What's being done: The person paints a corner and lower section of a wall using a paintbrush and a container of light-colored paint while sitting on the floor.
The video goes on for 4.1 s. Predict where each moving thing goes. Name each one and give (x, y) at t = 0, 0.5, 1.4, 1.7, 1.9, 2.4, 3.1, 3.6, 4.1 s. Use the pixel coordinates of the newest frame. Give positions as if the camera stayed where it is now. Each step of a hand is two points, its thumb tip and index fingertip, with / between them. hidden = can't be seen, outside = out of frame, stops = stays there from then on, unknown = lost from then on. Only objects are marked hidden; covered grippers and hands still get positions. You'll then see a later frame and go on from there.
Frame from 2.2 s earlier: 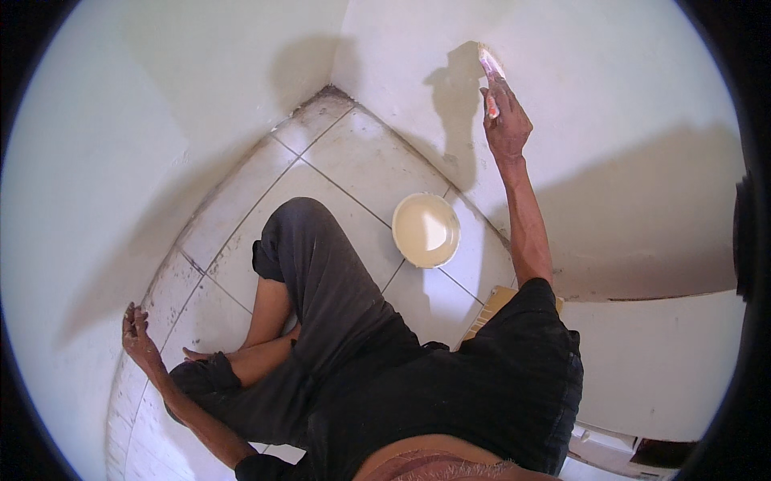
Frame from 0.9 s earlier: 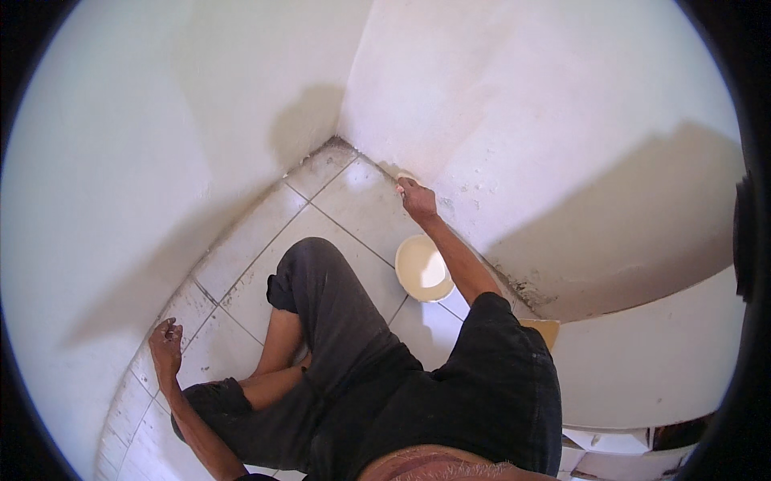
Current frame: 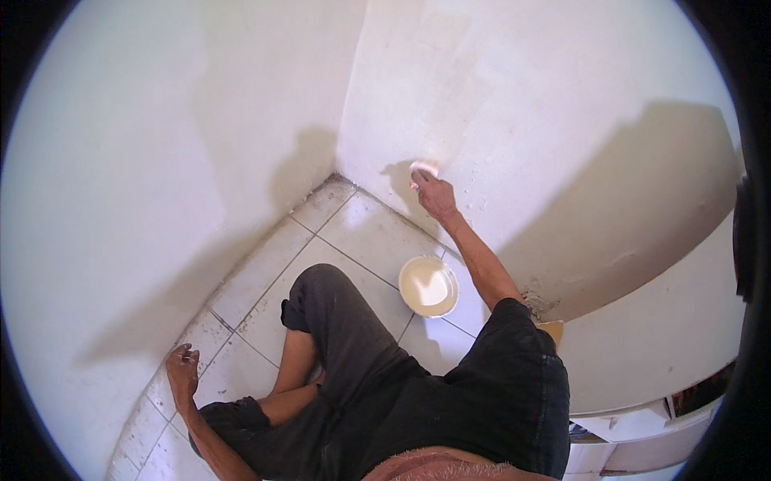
pink-handled paintbrush: (420, 173) (504, 35) (499, 21) (427, 119) (449, 58) (444, 118) (448, 278) (449, 281) (467, 281)
right hand: (422, 187)/(415, 176) (500, 37)/(502, 32) (496, 23)/(493, 17) (430, 122)/(425, 113) (450, 57)/(450, 59) (447, 120)/(448, 115) (449, 270)/(457, 270) (450, 274)/(457, 276) (469, 273)/(476, 275)

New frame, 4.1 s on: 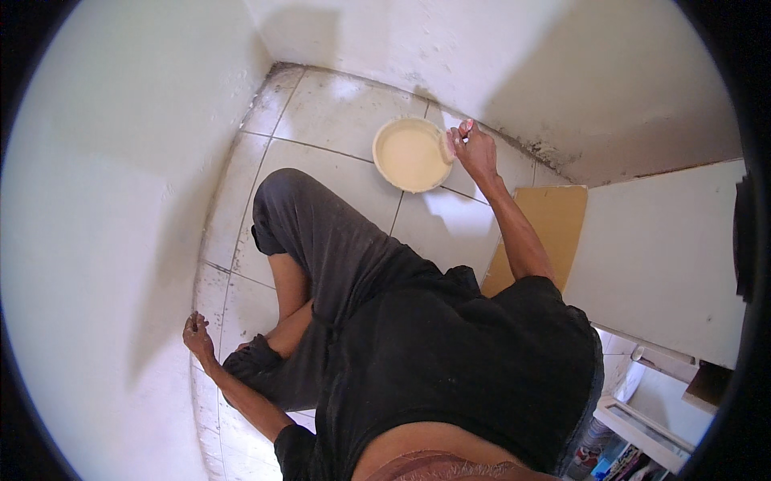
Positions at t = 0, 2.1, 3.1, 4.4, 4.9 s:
pink-handled paintbrush: (454, 139) (430, 131) (422, 135) (450, 132) (455, 138)
left hand: (199, 316)/(197, 312) (205, 319)/(203, 316) (204, 316)/(201, 313) (375, 154)/(375, 150) (379, 169)/(379, 154)
right hand: (455, 129)/(464, 131) (433, 125)/(441, 124) (431, 122)/(434, 127) (467, 122)/(467, 124) (483, 130)/(477, 135)

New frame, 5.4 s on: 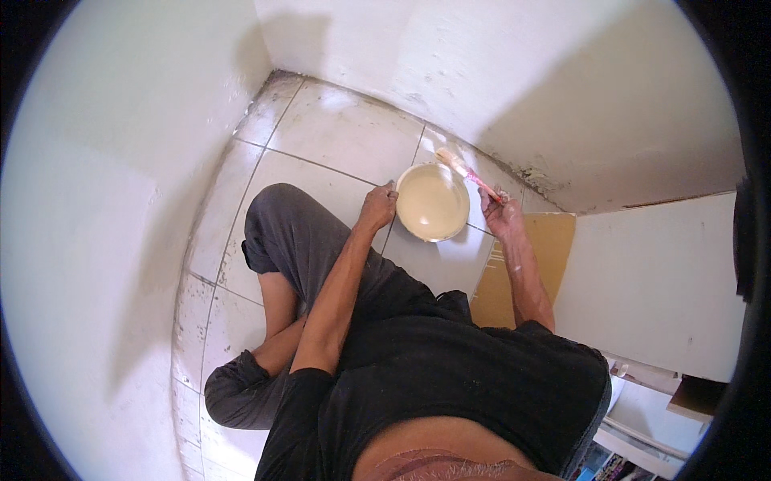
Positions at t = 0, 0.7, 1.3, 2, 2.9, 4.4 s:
pink-handled paintbrush: (467, 173) (438, 138) (370, 101) (421, 120) (468, 145) (490, 163)
left hand: (396, 193)/(393, 185) (203, 177)/(210, 175) (171, 309)/(178, 308) (163, 307)/(174, 300) (164, 306)/(175, 299) (159, 302)/(172, 291)
right hand: (499, 189)/(493, 186) (453, 166)/(447, 160) (383, 120)/(384, 108) (434, 144)/(432, 128) (474, 163)/(473, 152) (496, 180)/(494, 166)

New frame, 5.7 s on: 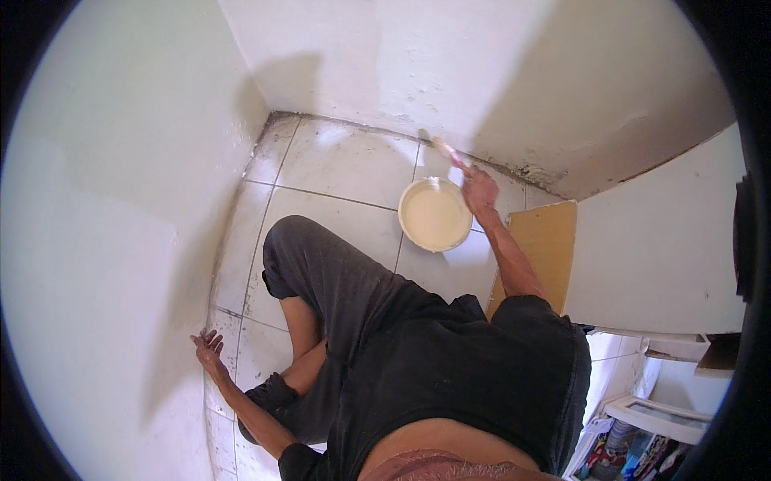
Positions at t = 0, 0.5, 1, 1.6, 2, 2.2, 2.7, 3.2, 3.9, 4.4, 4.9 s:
pink-handled paintbrush: (455, 159) (397, 130) (442, 142) (440, 151) (463, 151) (496, 170) (445, 138) (443, 177) (448, 208) (476, 191) (424, 212)
left hand: (192, 334)/(204, 328) (199, 339)/(210, 336) (199, 337)/(210, 335) (199, 329)/(210, 327) (199, 338)/(210, 336) (198, 339)/(209, 336) (221, 322)/(215, 319) (219, 327)/(214, 326) (217, 337)/(213, 334) (215, 328)/(208, 325) (213, 325)/(205, 321)
right hand: (470, 177)/(473, 173) (409, 143)/(411, 133) (455, 160)/(449, 147) (467, 173)/(462, 160) (479, 169)/(477, 158) (498, 188)/(501, 182) (466, 149)/(469, 147) (450, 157)/(457, 144) (451, 199)/(457, 197) (474, 183)/(482, 182) (426, 202)/(432, 200)

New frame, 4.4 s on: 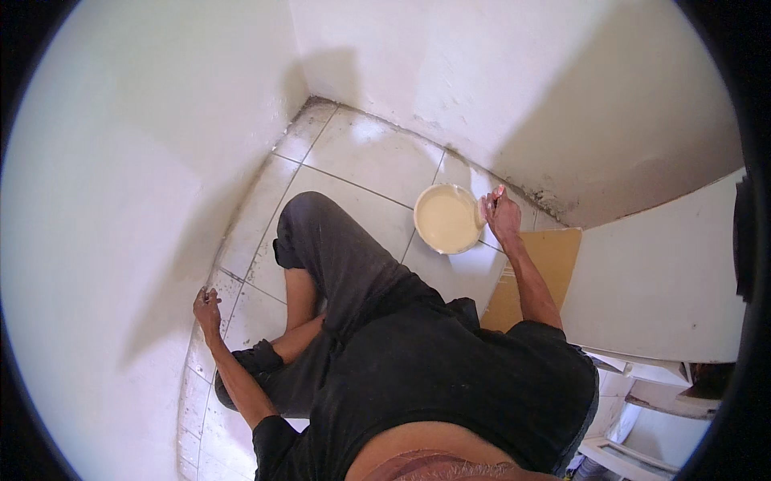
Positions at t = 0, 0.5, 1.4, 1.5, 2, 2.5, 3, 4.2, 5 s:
pink-handled paintbrush: (489, 203) (437, 214) (489, 207) (484, 205) (454, 211) (488, 207) (451, 211) (469, 209) (438, 34)
right hand: (488, 195)/(496, 196) (441, 204)/(447, 204) (489, 200)/(498, 203) (483, 200)/(491, 203) (466, 202)/(465, 205) (489, 201)/(495, 203) (463, 201)/(462, 207) (488, 197)/(479, 204) (444, 30)/(444, 27)

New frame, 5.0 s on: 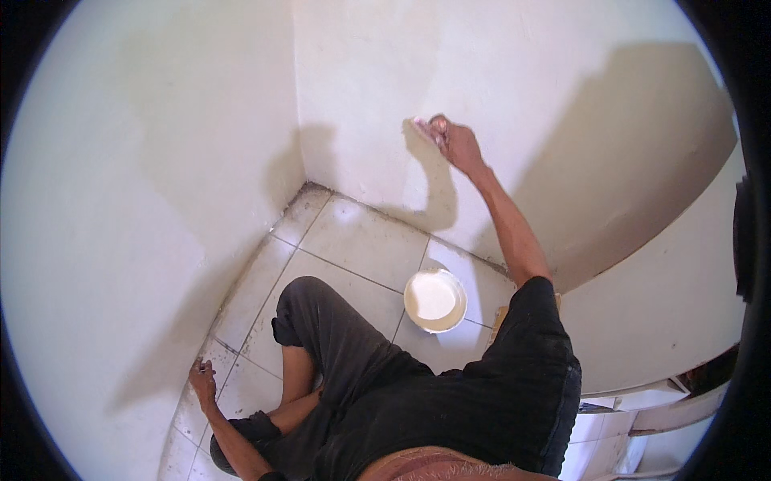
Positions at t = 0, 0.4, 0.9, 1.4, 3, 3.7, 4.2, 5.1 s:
pink-handled paintbrush: (430, 131) (448, 33) (419, 158) (425, 138) (444, 47) (445, 232) (450, 293) (443, 292)
right hand: (436, 128)/(436, 124) (446, 54)/(442, 38) (422, 157)/(419, 150) (424, 157)/(415, 140) (440, 68)/(436, 51) (448, 230)/(455, 230) (450, 286)/(457, 287) (445, 284)/(452, 284)

